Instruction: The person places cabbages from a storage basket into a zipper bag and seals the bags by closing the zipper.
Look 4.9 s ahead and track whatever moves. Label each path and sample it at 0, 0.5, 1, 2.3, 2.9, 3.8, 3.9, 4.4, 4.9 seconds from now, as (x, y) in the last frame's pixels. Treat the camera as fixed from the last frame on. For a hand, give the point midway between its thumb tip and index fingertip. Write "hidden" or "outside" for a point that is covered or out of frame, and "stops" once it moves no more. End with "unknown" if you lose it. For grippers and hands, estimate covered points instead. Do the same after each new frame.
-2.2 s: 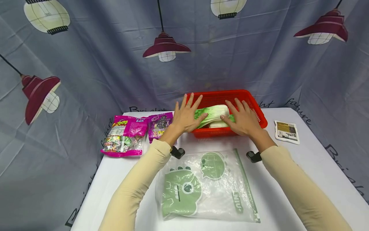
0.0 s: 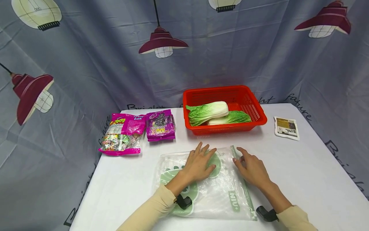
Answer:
clear zipper bag with green dinosaur print: (205, 184) (196, 185) (192, 185) (185, 179) (181, 176) (176, 176) stops
left hand: (219, 158) (224, 165) (228, 169) (211, 161) (207, 157) (204, 156) stops
right hand: (240, 155) (236, 157) (232, 157) (219, 173) (217, 170) (212, 130) (210, 125) (207, 114) (207, 113)

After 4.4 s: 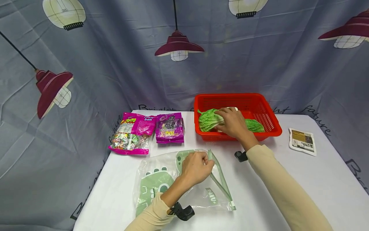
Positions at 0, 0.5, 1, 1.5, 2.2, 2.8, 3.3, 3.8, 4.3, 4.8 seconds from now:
napa cabbage: (217, 118) (218, 118) (217, 117) (219, 114) (221, 113) (222, 112) (224, 115) (225, 121) (224, 128) (222, 139)
right hand: (219, 120) (218, 119) (220, 116) (223, 113) (226, 112) (229, 111) (232, 115) (235, 122) (234, 132) (230, 143)

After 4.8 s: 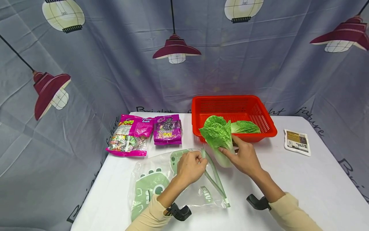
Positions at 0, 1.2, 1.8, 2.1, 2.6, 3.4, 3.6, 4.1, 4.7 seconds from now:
clear zipper bag with green dinosaur print: (178, 181) (178, 181) (178, 180) (178, 180) (179, 180) (177, 181) (179, 181) (187, 179) (195, 178)
napa cabbage: (219, 140) (221, 156) (221, 157) (219, 159) (217, 162) (216, 166) (216, 164) (222, 157) (231, 143)
left hand: (206, 163) (206, 162) (205, 161) (205, 161) (206, 160) (204, 161) (204, 161) (201, 159) (200, 154)
right hand: (227, 144) (228, 157) (227, 165) (225, 167) (225, 174) (224, 185) (225, 182) (232, 173) (244, 161)

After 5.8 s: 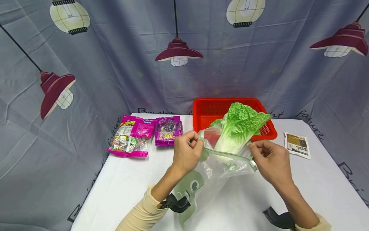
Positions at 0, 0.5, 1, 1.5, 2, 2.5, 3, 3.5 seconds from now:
clear zipper bag with green dinosaur print: (209, 173) (211, 169) (212, 168) (213, 165) (215, 162) (217, 158) (220, 150) (218, 151)
napa cabbage: (237, 132) (237, 130) (235, 132) (234, 132) (213, 154) (208, 161) (204, 167) (202, 170)
left hand: (201, 144) (201, 141) (200, 140) (199, 138) (196, 137) (194, 133) (193, 128) (193, 128)
right hand: (257, 148) (257, 144) (258, 143) (262, 141) (260, 139) (260, 135) (264, 129) (254, 128)

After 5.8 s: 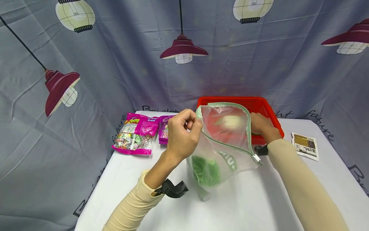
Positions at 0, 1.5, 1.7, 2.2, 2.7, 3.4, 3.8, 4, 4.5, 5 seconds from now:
clear zipper bag with green dinosaur print: (220, 151) (220, 151) (219, 151) (219, 152) (219, 152) (219, 153) (218, 154) (217, 156) (213, 161) (201, 164)
napa cabbage: (206, 172) (206, 172) (205, 172) (205, 173) (205, 173) (204, 174) (204, 174) (203, 175) (200, 176) (188, 179)
napa cabbage: (241, 123) (251, 84) (249, 85) (247, 93) (246, 100) (242, 107) (239, 112) (233, 120) (227, 133) (213, 144)
right hand: (249, 123) (264, 87) (264, 90) (260, 101) (254, 107) (251, 116) (252, 122) (253, 125) (252, 133) unknown

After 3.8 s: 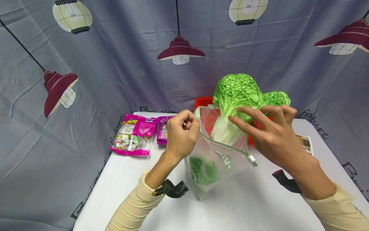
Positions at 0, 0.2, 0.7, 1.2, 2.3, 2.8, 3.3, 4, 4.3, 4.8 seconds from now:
clear zipper bag with green dinosaur print: (216, 153) (215, 154) (211, 160) (199, 163) (200, 164) (202, 160) (211, 156) (217, 148) (218, 150) (214, 157)
napa cabbage: (202, 172) (201, 173) (198, 174) (187, 177) (186, 177) (189, 175) (202, 176) (213, 172) (211, 175) (201, 181)
napa cabbage: (235, 111) (230, 119) (224, 132) (210, 143) (211, 144) (213, 137) (221, 127) (219, 137) (218, 139) (216, 152)
left hand: (198, 125) (197, 126) (197, 126) (194, 129) (197, 131) (194, 130) (191, 127) (191, 123) (194, 116) (195, 120)
right hand: (248, 121) (249, 124) (248, 131) unknown

